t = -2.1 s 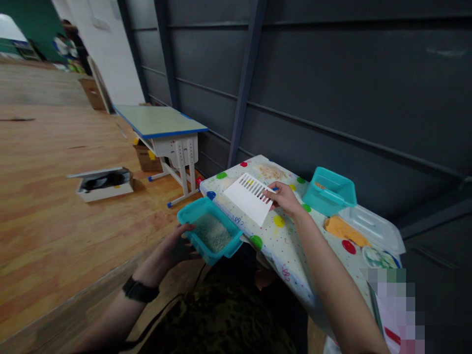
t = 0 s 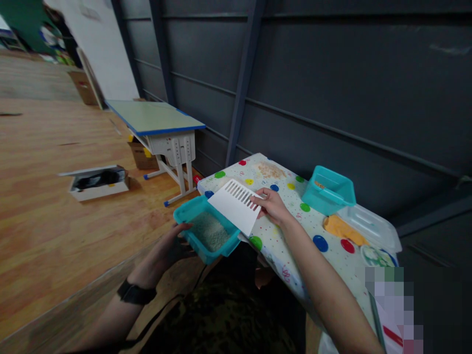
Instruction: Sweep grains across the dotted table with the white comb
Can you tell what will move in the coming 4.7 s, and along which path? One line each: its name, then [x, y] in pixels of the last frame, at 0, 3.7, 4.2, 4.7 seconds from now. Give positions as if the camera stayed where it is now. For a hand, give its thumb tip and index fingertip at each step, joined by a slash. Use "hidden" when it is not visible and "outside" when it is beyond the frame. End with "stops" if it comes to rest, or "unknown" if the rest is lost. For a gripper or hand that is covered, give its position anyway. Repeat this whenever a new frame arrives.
white slotted comb: [237, 205] [237, 191] [263, 168] [270, 181]
teal container of white rice: [207, 228] [208, 232] [210, 234] [215, 240]
left hand: [194, 226]/[190, 225] [195, 228]/[191, 225] [197, 232]/[192, 227] [203, 236]/[196, 232]
right hand: [248, 197]/[256, 196] [260, 190]/[246, 189] [279, 171]/[274, 163] [285, 179]/[279, 173]

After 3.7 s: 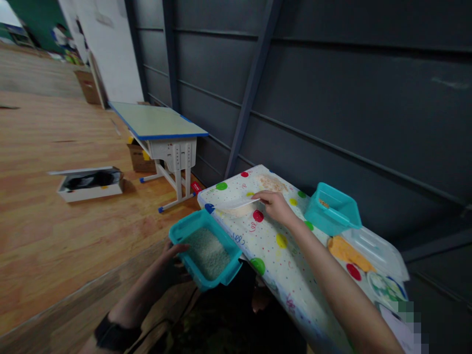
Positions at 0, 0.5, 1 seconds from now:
white slotted comb: [239, 205] [266, 181] [272, 195]
teal container of white rice: [205, 249] [207, 251] [212, 259]
left hand: [191, 245]/[186, 240] [194, 248]/[188, 242] [200, 254]/[192, 248]
right hand: [262, 205]/[249, 203] [282, 186]/[277, 177] [288, 195]/[281, 188]

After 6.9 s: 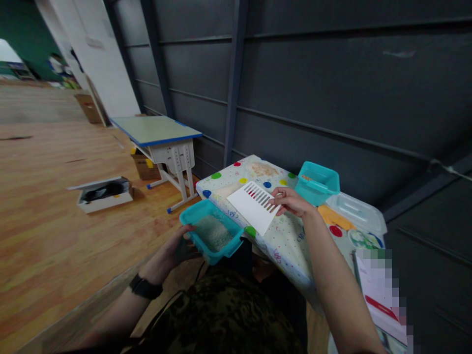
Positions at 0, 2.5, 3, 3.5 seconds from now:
white slotted comb: [254, 206] [249, 177] [237, 186] [238, 183]
right hand: [266, 205]/[271, 198] [262, 181]/[255, 179] [255, 190]/[245, 188] [256, 189]/[245, 184]

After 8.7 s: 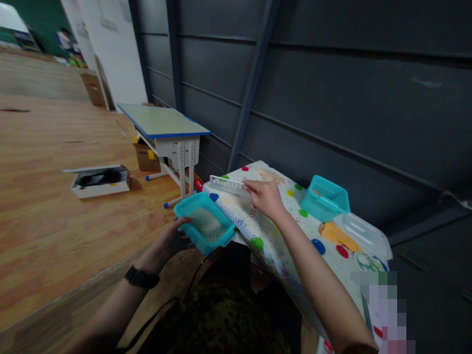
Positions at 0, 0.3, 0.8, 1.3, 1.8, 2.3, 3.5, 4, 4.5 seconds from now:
white slotted comb: [229, 187] [241, 190] [233, 190] [229, 195] [226, 201] [231, 198] [233, 187] [234, 189] [230, 192]
teal container of white rice: [204, 223] [207, 226] [210, 226] [210, 227] [211, 227] [211, 228] [215, 235] hidden hidden
left hand: [193, 219]/[191, 217] [196, 222]/[193, 220] [199, 222]/[196, 218] [199, 222]/[196, 220] [199, 221]/[195, 223] [198, 224]/[197, 223] [200, 230]/[198, 234] unknown
right hand: [245, 187]/[239, 189] [257, 192]/[251, 193] [247, 194]/[243, 199] [246, 200]/[241, 205] [244, 207]/[238, 208] [246, 210]/[239, 206] [247, 193]/[243, 197] [248, 197]/[242, 199] [245, 203]/[238, 200]

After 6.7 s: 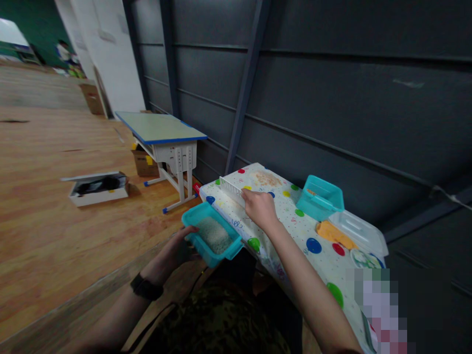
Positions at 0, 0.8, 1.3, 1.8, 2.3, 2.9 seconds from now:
white slotted comb: [232, 191] [228, 193] [223, 198] [229, 204] stops
right hand: [246, 196]/[242, 200] [242, 199]/[237, 202] [238, 201]/[231, 198] [245, 204]/[237, 202] [246, 208]/[240, 212] [243, 214]/[237, 213]

